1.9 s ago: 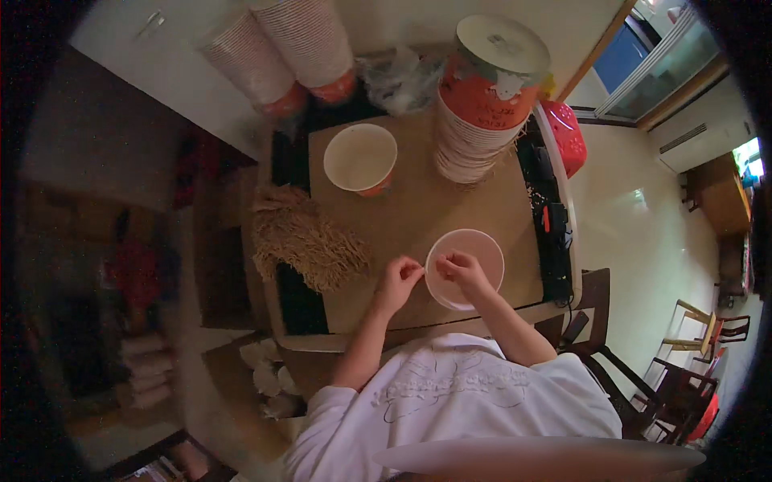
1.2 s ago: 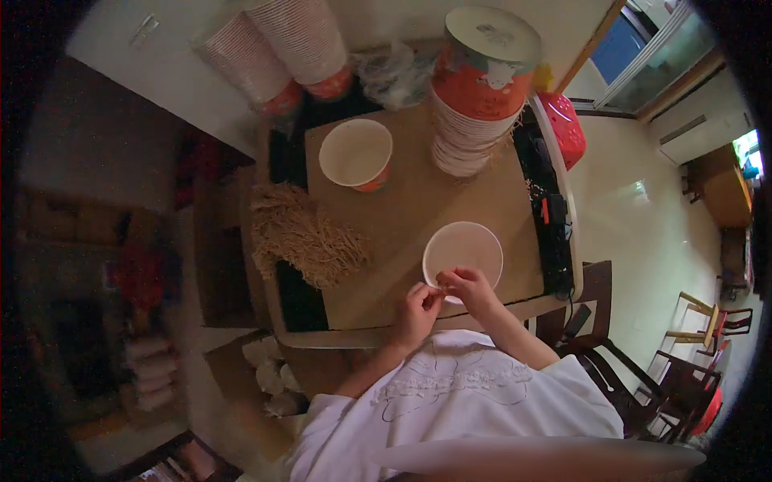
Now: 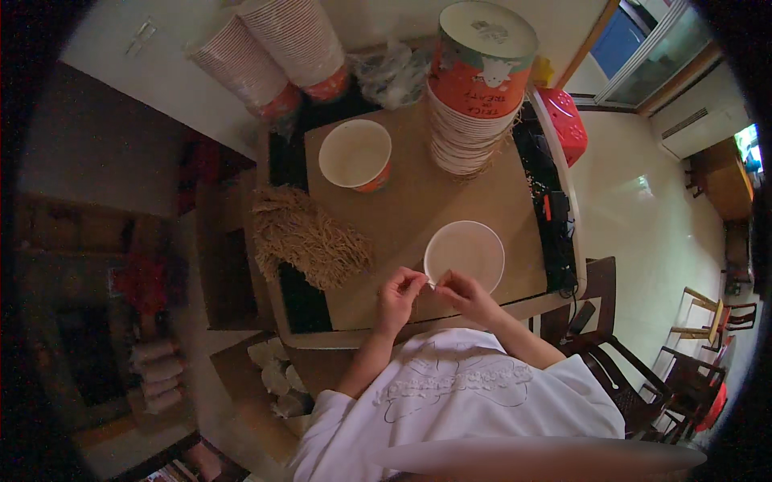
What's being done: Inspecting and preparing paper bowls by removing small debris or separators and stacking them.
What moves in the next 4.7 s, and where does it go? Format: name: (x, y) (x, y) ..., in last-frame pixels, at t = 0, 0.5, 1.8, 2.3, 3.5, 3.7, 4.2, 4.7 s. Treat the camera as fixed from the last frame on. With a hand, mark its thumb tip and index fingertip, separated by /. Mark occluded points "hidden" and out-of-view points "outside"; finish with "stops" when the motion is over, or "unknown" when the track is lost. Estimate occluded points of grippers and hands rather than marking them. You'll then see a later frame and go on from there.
paper bucket with white interior: (464, 259) (464, 259) (465, 260) (464, 260) (467, 261) (472, 262) (472, 279) (470, 285)
piece of brown twine: (431, 284) (433, 286) (436, 281) (433, 277) (423, 261) (428, 255) (438, 239) (445, 247)
left hand: (422, 279)/(424, 280) (428, 284)/(430, 286) (433, 282)/(433, 286) (429, 277)/(425, 276) (422, 251)/(423, 249) (419, 249)/(422, 249) (436, 235)/(436, 236) (441, 255)/(437, 252)
right hand: (437, 294)/(436, 296) (440, 290)/(443, 291) (445, 281)/(443, 280) (440, 279)/(440, 277) (420, 274)/(418, 271) (411, 267)/(412, 259) (439, 240)/(447, 237) (450, 239)/(447, 239)

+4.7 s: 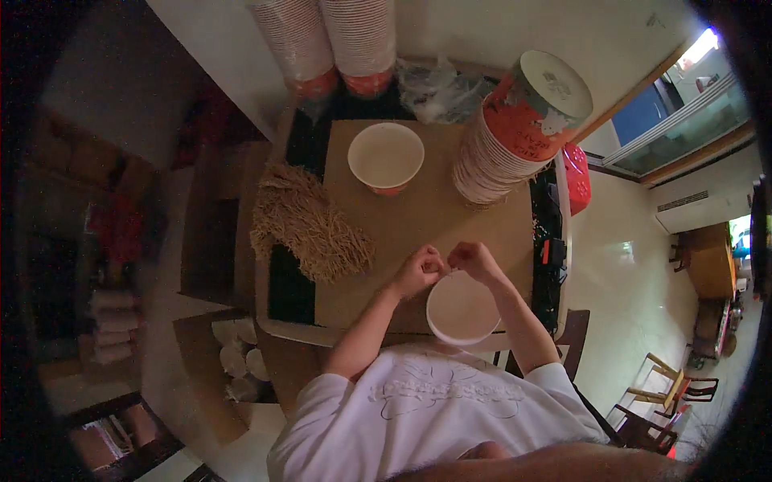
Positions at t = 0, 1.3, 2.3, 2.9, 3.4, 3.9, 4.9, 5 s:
right hand: (453, 260)/(450, 260) (455, 267)/(453, 267) (456, 276)/(452, 269) (453, 271)/(451, 270) stops

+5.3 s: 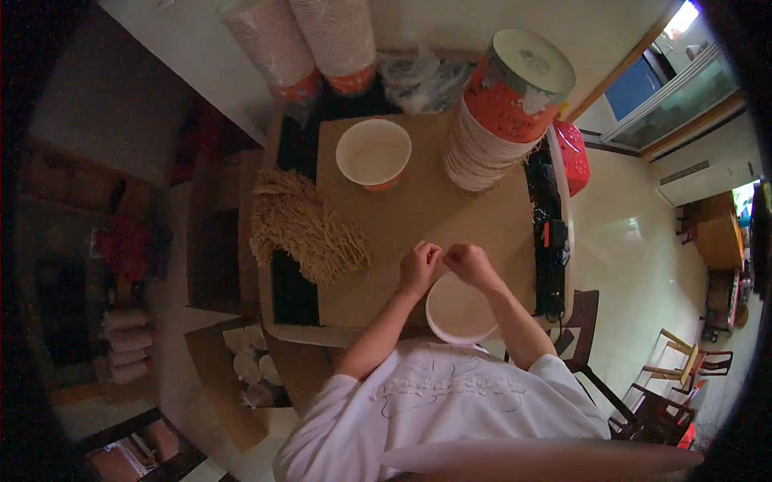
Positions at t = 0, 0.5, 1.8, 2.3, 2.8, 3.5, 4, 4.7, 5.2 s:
paper bucket with white interior: (463, 307) (465, 307) (465, 311) (467, 311) (467, 311) (463, 265) (460, 266) (459, 269) (454, 271)
piece of brown twine: (442, 254) (445, 253) (453, 267) (459, 269) (458, 274) hidden hidden (432, 260) (428, 257)
left hand: (437, 251)/(436, 250) (439, 252)/(440, 249) (450, 267)/(449, 263) (448, 270)/(447, 268) (454, 275)/(449, 272) (430, 231)/(430, 231) (475, 303)/(476, 298) (419, 270)/(420, 265) (409, 253)/(411, 248)
right hand: (448, 260)/(449, 260) (450, 258)/(454, 263) (458, 270)/(458, 274) (464, 272)/(463, 268) (467, 278)/(465, 273) (497, 263)/(502, 257) (474, 283)/(468, 288) (436, 259)/(432, 257) (436, 260)/(433, 257)

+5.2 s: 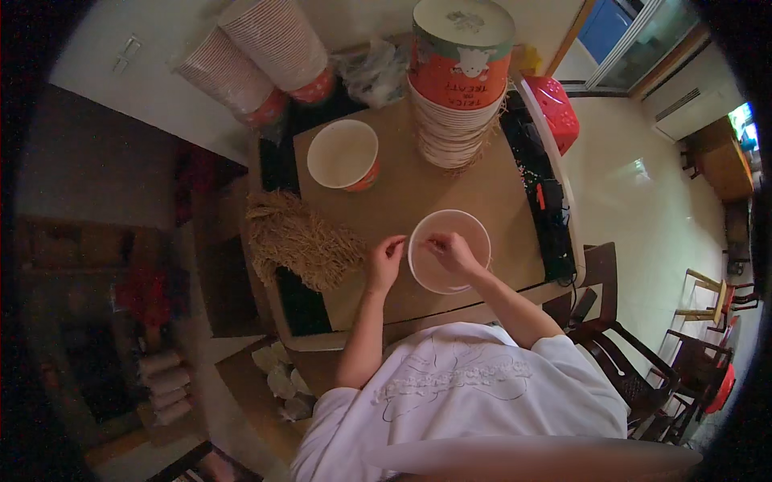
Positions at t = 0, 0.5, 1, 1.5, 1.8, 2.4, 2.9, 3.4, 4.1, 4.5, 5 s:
paper bucket with white interior: (449, 252) (451, 252) (453, 252) (472, 249) (477, 249) (467, 278) (463, 283) stops
piece of brown twine: (420, 243) (419, 244) (420, 244) (422, 262) (432, 243) (441, 240) (443, 244) stops
left hand: (401, 243)/(402, 237) (403, 247)/(407, 239) (407, 246)/(410, 239) (426, 248)/(429, 247) (427, 246)/(431, 246) (437, 236)/(435, 236) (438, 249)/(437, 246) (445, 248)/(446, 245) (436, 243)/(442, 243) stops
right hand: (427, 245)/(424, 243) (424, 247)/(424, 244) (423, 247)/(423, 244) (416, 290)/(412, 279) (427, 243)/(427, 233) (446, 240)/(450, 238) (450, 238)/(448, 237) (449, 240)/(451, 240) (450, 241)/(450, 242) (446, 249)/(445, 248) (450, 248)/(446, 242)

